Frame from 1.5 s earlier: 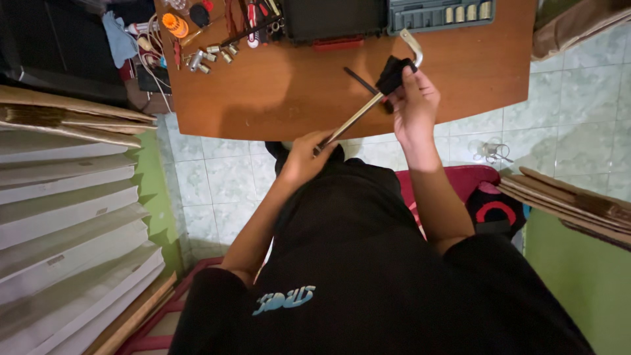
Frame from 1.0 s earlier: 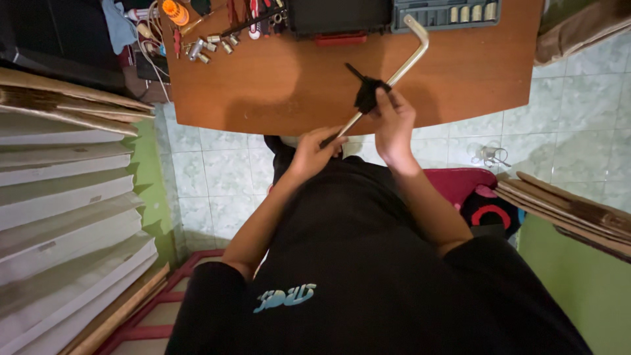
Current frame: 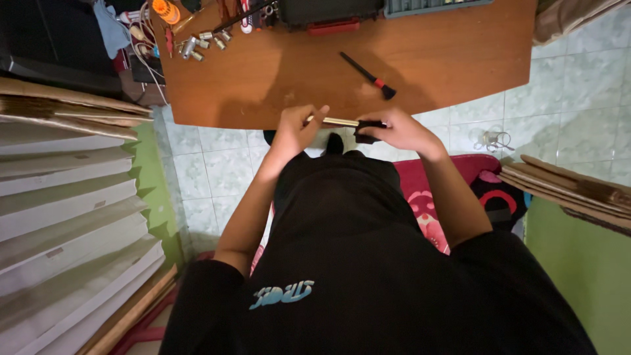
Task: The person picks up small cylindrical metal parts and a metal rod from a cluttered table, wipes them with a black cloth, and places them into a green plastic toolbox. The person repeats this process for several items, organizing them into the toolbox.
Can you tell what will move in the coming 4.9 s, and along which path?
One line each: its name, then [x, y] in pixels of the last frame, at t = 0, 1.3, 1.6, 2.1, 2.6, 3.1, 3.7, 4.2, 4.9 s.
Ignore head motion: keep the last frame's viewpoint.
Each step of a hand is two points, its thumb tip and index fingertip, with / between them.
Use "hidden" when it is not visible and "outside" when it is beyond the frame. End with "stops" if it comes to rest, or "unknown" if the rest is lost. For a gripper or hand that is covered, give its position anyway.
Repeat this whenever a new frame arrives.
L-shaped metal rod: [345, 122] [346, 84] [350, 80] [354, 77] [356, 77] [356, 82] [356, 82] [354, 84] [350, 76]
small black cloth: [368, 131] [314, 108] [319, 106] [333, 92] [349, 84] [355, 76] [348, 80] [395, 48] [321, 94]
left hand: [325, 110]/[315, 123] [295, 109]/[305, 130] [304, 111]/[308, 134] [302, 112]/[303, 135] [299, 115]/[299, 139] [298, 115]/[297, 139] [298, 115]/[299, 139] [293, 113]/[292, 139] [296, 106]/[293, 132]
right hand: [364, 133]/[355, 124] [320, 118]/[316, 103] [320, 120]/[319, 109] [342, 101]/[334, 87] [348, 92]/[347, 79] [356, 92]/[357, 79] [351, 104]/[346, 86] [392, 70]/[393, 52] [331, 118]/[321, 104]

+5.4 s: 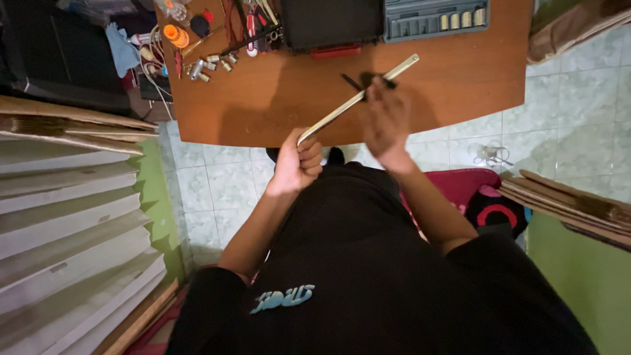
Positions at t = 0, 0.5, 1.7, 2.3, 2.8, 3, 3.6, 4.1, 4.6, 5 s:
L-shaped metal rod: [353, 101] [356, 103] [334, 128] [296, 124] [287, 131] [292, 140] [333, 139] [359, 134] [389, 139] [402, 139]
small black cloth: [376, 82] [388, 81] [352, 115] [334, 118] [330, 114] stops
left hand: [306, 127]/[296, 149] [310, 132]/[297, 150] [292, 138]/[285, 160] [266, 138]/[269, 161] [262, 144]/[264, 164] [271, 145]/[273, 164] [298, 140]/[291, 159] [320, 142]/[319, 131] [347, 146]/[347, 133] [353, 150]/[356, 136]
right hand: [373, 105]/[372, 87] [383, 99]/[388, 86] [360, 121]/[356, 109] [342, 119]/[337, 111] [329, 115]/[329, 104] [316, 133]/[314, 121] [341, 142]/[344, 132] [373, 140]/[378, 131] [405, 147]/[409, 139] [418, 149]/[420, 139]

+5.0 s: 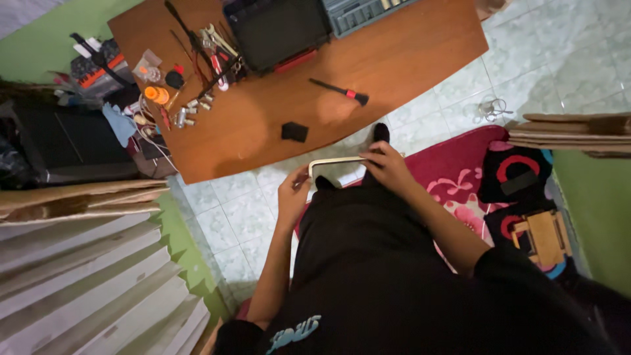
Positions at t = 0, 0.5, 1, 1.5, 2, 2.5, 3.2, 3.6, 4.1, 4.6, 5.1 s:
L-shaped metal rod: [347, 159] [398, 106] [413, 58] [384, 27] [370, 13] [372, 15] stops
left hand: [308, 181]/[307, 167] [354, 136]/[352, 120] [368, 98]/[361, 83] [359, 79]/[338, 62] [364, 76]/[339, 54] [367, 75]/[343, 56] [367, 73]/[343, 56] [367, 71]/[343, 55] stops
right hand: [363, 164]/[361, 154] [412, 111]/[413, 102] [427, 62]/[427, 54] [400, 29]/[398, 22] [385, 17]/[385, 10] [384, 22]/[383, 14] stops

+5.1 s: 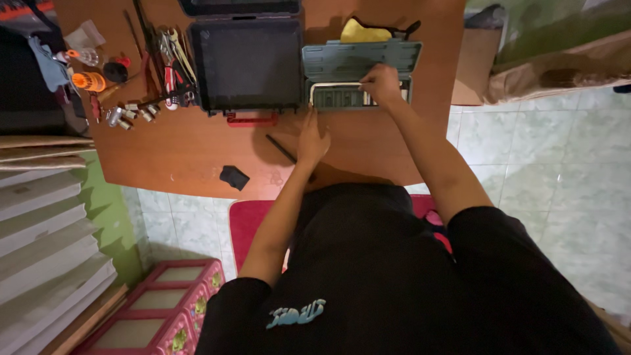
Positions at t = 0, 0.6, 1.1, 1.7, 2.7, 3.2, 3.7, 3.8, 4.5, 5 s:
L-shaped metal rod: [350, 85] [346, 63] stops
small black cloth: [234, 177] [234, 177] [234, 177] [234, 177] [234, 177] [234, 177] [236, 157] [237, 155] [203, 143] [133, 125]
left hand: [326, 129]/[313, 109] [327, 126]/[311, 103] [326, 151]/[317, 129] [289, 185]/[279, 168] [213, 257]/[203, 245] [209, 251]/[199, 240] [212, 220]/[202, 209] [212, 215]/[203, 203] [205, 171]/[200, 163] [148, 137]/[159, 138]
right hand: [360, 88]/[362, 80] [366, 82]/[367, 71] [385, 124]/[387, 117] [327, 153]/[326, 149] [233, 215]/[234, 210] [238, 165]/[242, 159] [245, 157]/[258, 147] [247, 158]/[258, 148] [215, 147]/[215, 134] [155, 136]/[151, 130]

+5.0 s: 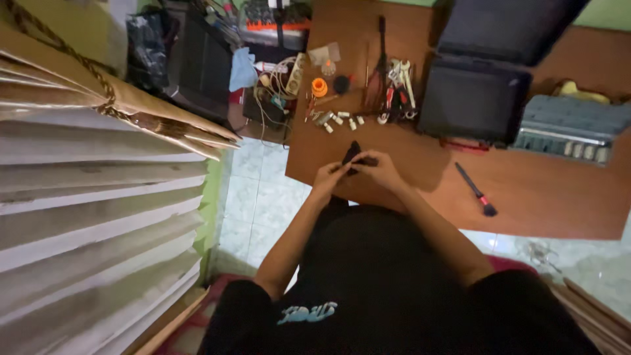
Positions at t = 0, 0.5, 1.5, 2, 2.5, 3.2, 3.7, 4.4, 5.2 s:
small black cloth: [353, 156] [343, 159] [381, 152] [380, 157] [376, 151] [368, 136] [378, 142] [404, 191] [486, 238]
small cylindrical metal socket: [360, 119] [360, 119] [360, 119] [360, 119] [360, 119] [361, 130] [368, 136] [391, 181] [449, 225]
left hand: [347, 165]/[350, 168] [338, 161]/[335, 158] [351, 136]/[343, 120] [355, 135]/[348, 118] [352, 138]/[348, 124] [348, 158]/[339, 133] [344, 164]/[332, 141] [388, 190]/[381, 171] [446, 230]/[444, 215]
right hand: [355, 166]/[354, 161] [344, 166]/[341, 157] [383, 154]/[388, 151] [384, 158]/[387, 153] [374, 151]/[370, 149] [358, 135]/[366, 134] [368, 141]/[374, 141] [390, 186]/[395, 182] [482, 234]/[488, 231]

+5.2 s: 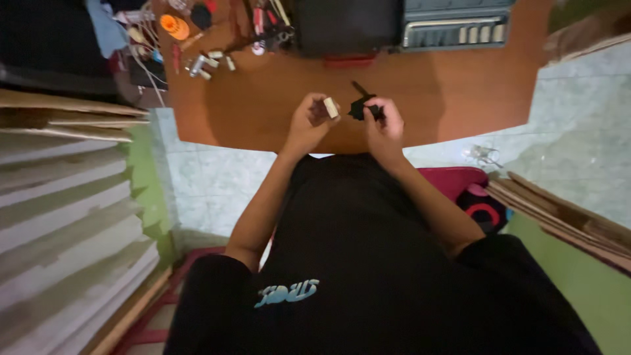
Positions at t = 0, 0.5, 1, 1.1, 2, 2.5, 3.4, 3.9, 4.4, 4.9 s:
small black cloth: [364, 108] [385, 132] [374, 147] [373, 148] [381, 154] [385, 153] [399, 147] [399, 146] [389, 142] [398, 136]
small cylindrical metal socket: [331, 107] [360, 142] [355, 151] [355, 154] [367, 154] [370, 151] [385, 146] [387, 150] [379, 139] [391, 139]
left hand: [337, 118]/[330, 101] [364, 154]/[360, 135] [357, 159]/[353, 143] [355, 162]/[353, 144] [366, 162]/[365, 144] [367, 157]/[367, 143] [379, 154]/[381, 136] [381, 157]/[379, 140] [378, 149]/[372, 132] [386, 153]/[384, 134]
right hand: [364, 108]/[368, 102] [397, 142]/[395, 130] [382, 154]/[385, 145] [380, 155]/[384, 147] [381, 156]/[390, 148] [386, 155]/[392, 146] [383, 155]/[402, 132] [390, 148]/[399, 132] [386, 154]/[387, 140] [394, 142]/[389, 126]

